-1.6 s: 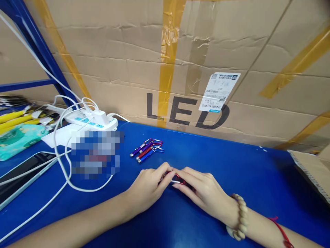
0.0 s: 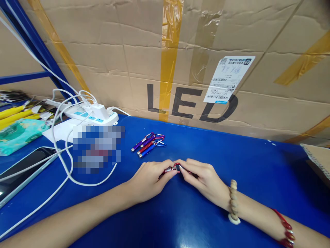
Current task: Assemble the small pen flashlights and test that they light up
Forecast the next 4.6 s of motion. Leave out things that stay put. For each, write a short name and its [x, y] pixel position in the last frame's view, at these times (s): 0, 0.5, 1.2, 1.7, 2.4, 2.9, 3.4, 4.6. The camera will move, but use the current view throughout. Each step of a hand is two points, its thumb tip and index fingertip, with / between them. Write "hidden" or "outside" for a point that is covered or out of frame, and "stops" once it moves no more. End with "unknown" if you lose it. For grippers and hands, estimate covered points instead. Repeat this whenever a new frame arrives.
red carabiner clip: [178, 167] [178, 164] [180, 160] [180, 161] [195, 149] [200, 150] stops
left hand: [175, 170]/[175, 176] [177, 172]/[173, 180] [181, 170]/[175, 183] [183, 174]/[179, 183] [178, 170]/[180, 174] [178, 173]/[180, 177] [179, 173]/[177, 184] [171, 164]/[173, 167]
right hand: [181, 170]/[173, 169] [182, 167]/[172, 159] [185, 163]/[175, 155] [184, 163]/[173, 156] [195, 146]/[190, 146] [180, 166]/[178, 172] [180, 167]/[178, 173] [180, 163]/[177, 165]

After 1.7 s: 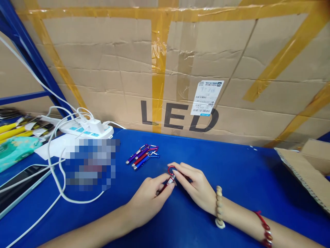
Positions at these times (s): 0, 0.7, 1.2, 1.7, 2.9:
red pen flashlight: [164, 185] [163, 180] [163, 184] [162, 182] [156, 178]
red carabiner clip: [172, 169] [187, 158] [190, 159] stops
left hand: [175, 182]/[172, 192] [170, 179]/[173, 183] [170, 182]/[173, 186] [172, 182]/[170, 193] [164, 173]/[167, 176]
right hand: [175, 172]/[166, 166] [186, 155]/[182, 156] [171, 175]/[171, 181] [171, 176]/[171, 182] [172, 172]/[171, 174]

